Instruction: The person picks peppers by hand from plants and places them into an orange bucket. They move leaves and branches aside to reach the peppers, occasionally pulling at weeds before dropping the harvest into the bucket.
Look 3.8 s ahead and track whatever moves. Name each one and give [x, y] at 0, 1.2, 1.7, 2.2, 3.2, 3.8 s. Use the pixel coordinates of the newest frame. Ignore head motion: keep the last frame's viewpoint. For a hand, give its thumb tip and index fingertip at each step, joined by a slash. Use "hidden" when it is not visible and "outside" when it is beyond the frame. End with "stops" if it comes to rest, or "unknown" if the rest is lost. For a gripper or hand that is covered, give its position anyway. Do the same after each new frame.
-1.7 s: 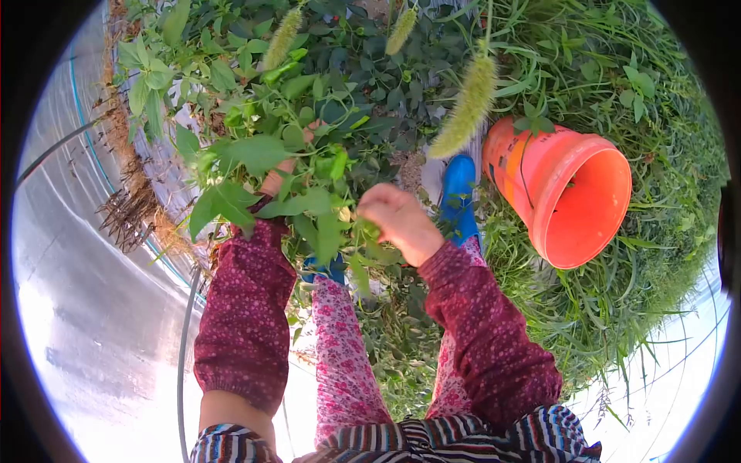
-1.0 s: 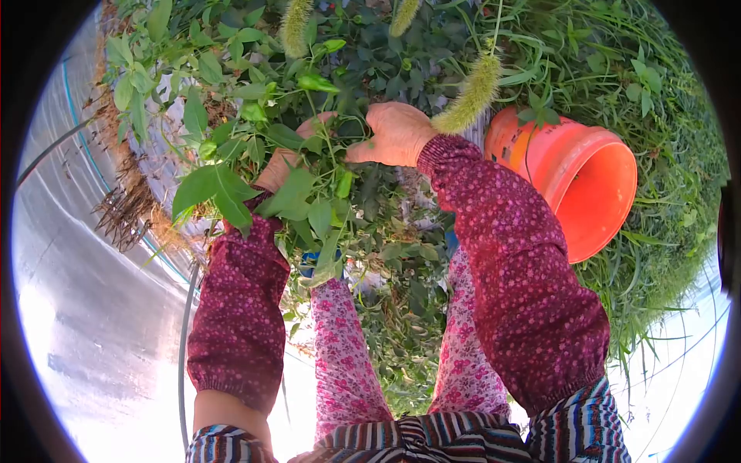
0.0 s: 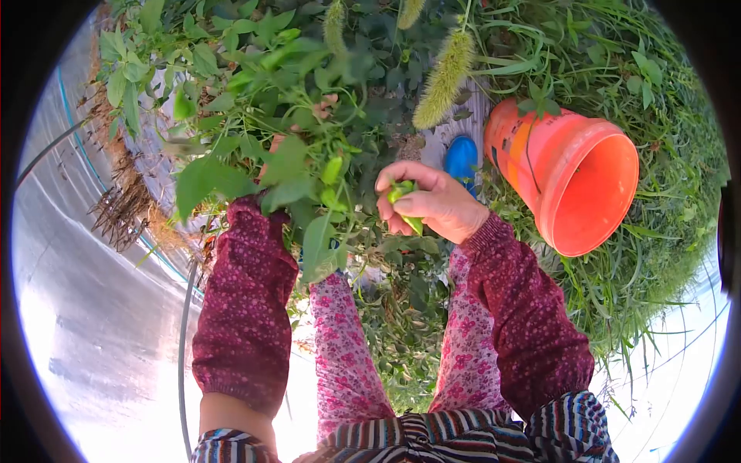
leafy pepper plant branch: [272, 122] [297, 135] [306, 141] [308, 141] [339, 138] [257, 121]
handful of green peppers: [404, 203] [393, 181] hidden hidden [424, 229] [597, 208]
left hand: [306, 122]/[331, 111] [334, 119]/[344, 110] [333, 126]/[342, 108] [335, 122]/[346, 109] [343, 127]/[348, 113] [277, 120]/[275, 122]
right hand: [395, 213]/[381, 200] [353, 155]/[358, 150] [361, 153]/[361, 148] [363, 182]/[362, 156] [390, 221]/[381, 218] [612, 201]/[601, 175]

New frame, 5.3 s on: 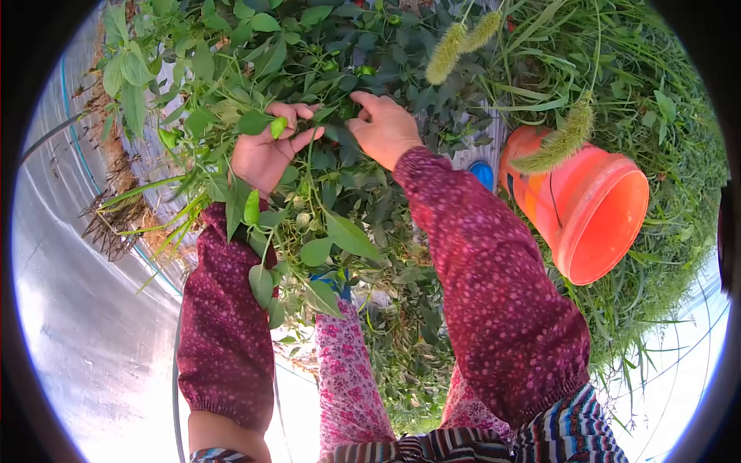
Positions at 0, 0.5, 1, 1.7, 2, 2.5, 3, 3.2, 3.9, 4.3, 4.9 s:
leafy pepper plant branch: [262, 122] [278, 127] [265, 130] [260, 128] [267, 142] [313, 255] hidden hidden hidden hidden hidden
handful of green peppers: hidden hidden hidden hidden [388, 167] [415, 247] [424, 239] [441, 250] [404, 282] [380, 307] hidden
left hand: [280, 123]/[283, 128] [296, 124]/[303, 130] [283, 128]/[285, 139] [275, 127]/[279, 135] [300, 149]/[307, 145] [328, 225]/[347, 203] [411, 244]/[436, 214] [431, 241]/[435, 221] [471, 116]/[466, 105] [409, 193]/[395, 193] [365, 214]/[373, 211]
right hand: [352, 120]/[361, 105] [340, 115]/[357, 105] [380, 98]/[379, 105] [362, 101]/[373, 89] [386, 146]/[384, 151] [427, 245]/[419, 228] [414, 244]/[409, 230] [426, 243]/[416, 229] [406, 289]/[386, 266] [387, 317]/[376, 301] [383, 321]/[383, 306]

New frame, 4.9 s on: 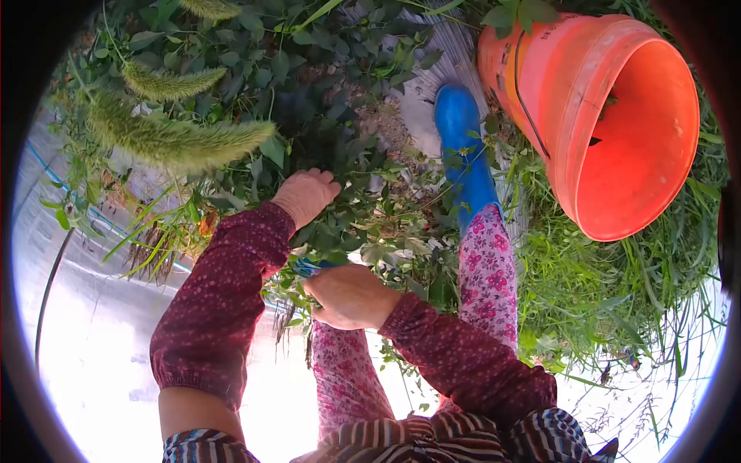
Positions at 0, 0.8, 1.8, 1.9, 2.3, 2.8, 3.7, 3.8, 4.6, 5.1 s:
handful of green peppers: hidden hidden hidden hidden hidden hidden hidden [311, 290] [300, 245] hidden
left hand: [313, 193]/[322, 186] [292, 237]/[307, 223] [274, 249]/[281, 239] [273, 246]/[282, 237] [322, 173]/[331, 151] [285, 188]/[288, 177] [200, 234]/[206, 218] [197, 238]/[206, 223] [183, 239]/[199, 233] [192, 240]/[208, 231]
right hand: [322, 311]/[325, 294] [324, 311]/[325, 297] [319, 289]/[311, 262] [319, 286]/[310, 255] [318, 290]/[307, 264] [317, 291]/[307, 267] [312, 303]/[305, 281] [312, 300]/[308, 282] [290, 258]/[289, 245] [246, 212]/[249, 203]

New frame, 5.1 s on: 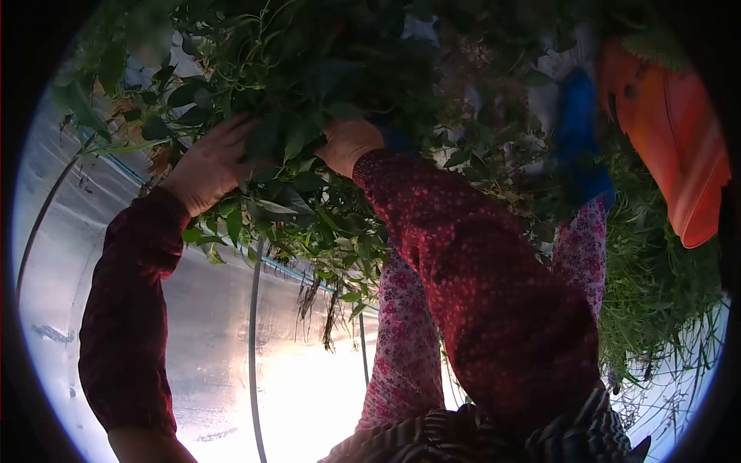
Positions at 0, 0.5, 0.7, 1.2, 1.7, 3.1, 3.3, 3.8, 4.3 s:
green peppers with leaves: hidden hidden hidden hidden hidden hidden hidden [536, 102] [275, 37]
left hand: [243, 171]/[272, 161] [260, 175]/[282, 165] [274, 182]/[292, 170] [357, 185]/[371, 170] [446, 157]/[460, 129] [562, 87]/[564, 68] [578, 105]/[575, 79] [533, 118]/[526, 87] [280, 50]/[286, 42]
right hand: [321, 150]/[322, 141] [323, 152]/[337, 141] [345, 161]/[362, 147] [406, 211]/[417, 205] [686, 201]/[680, 173] [660, 145]/[653, 117] [601, 72]/[587, 66] [513, 56]/[509, 61] [456, 15]/outside

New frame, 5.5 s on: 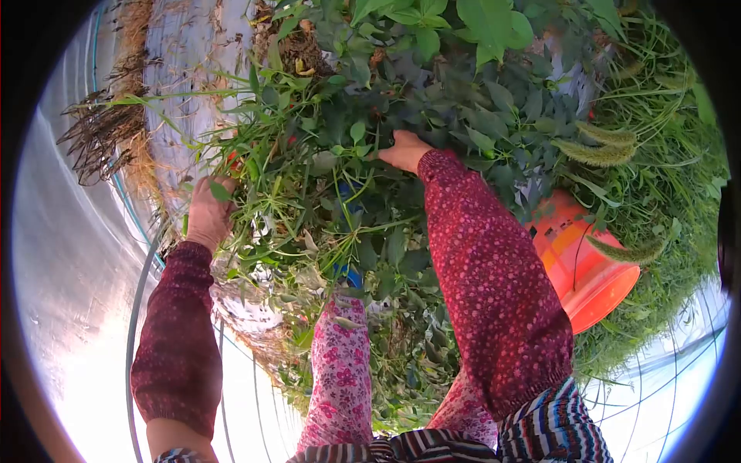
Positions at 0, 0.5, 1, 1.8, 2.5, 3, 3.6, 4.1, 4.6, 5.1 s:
green peppers with leaves: hidden hidden hidden hidden hidden [476, 215] [451, 228] [453, 234] [467, 261] [476, 241]
left hand: [231, 208]/[233, 183] [233, 214]/[235, 188] [245, 205]/[243, 184] [490, 270]/[499, 239] [489, 204]/[485, 164] [482, 237]/[465, 228] [471, 249]/[459, 234] [463, 253]/[443, 245] [482, 286]/[470, 279] [501, 237]/[501, 204]
right hand: [375, 161]/[386, 140] [397, 91]/[399, 86] [482, 147]/[461, 144] [505, 171]/[491, 169] [494, 176]/[478, 167] [479, 173]/[470, 174] [474, 241]/[473, 196] [463, 226]/[464, 219] [501, 201]/[508, 223] [536, 194]/[503, 179]

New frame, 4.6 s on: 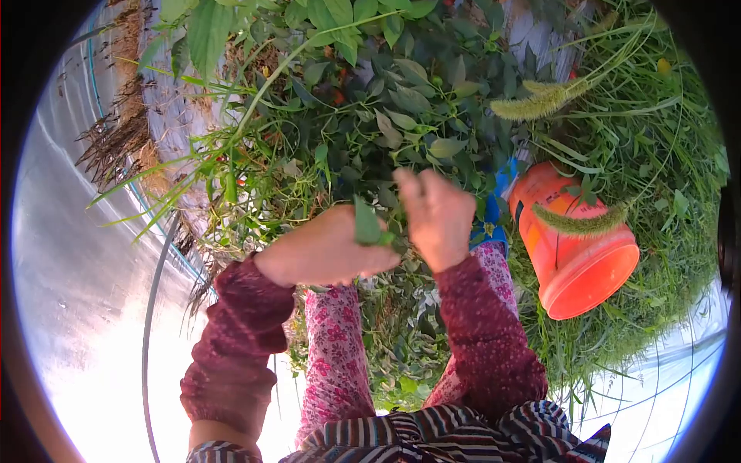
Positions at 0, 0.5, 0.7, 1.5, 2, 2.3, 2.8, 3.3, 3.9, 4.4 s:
green peppers with leaves: [375, 229] [373, 209] [380, 214] [401, 222] [399, 213] [395, 217] [385, 231] hidden hidden hidden
left hand: [389, 252]/[383, 246] [402, 204]/[399, 173] [402, 208]/[392, 166] [334, 105]/[333, 101] [326, 119]/[324, 112] [292, 139]/[290, 121] [234, 165]/[234, 146] [254, 175]/[247, 159] [233, 186]/[226, 185] [235, 162]/[231, 153]
right hand: [412, 171]/[430, 192] [445, 160]/[428, 150] [423, 169]/[407, 165] [384, 209]/[361, 179] [378, 214]/[360, 189] [376, 208]/[359, 188] [369, 203]/[354, 188] [293, 175]/[283, 152] [255, 189]/[243, 175] [248, 190]/[255, 171]

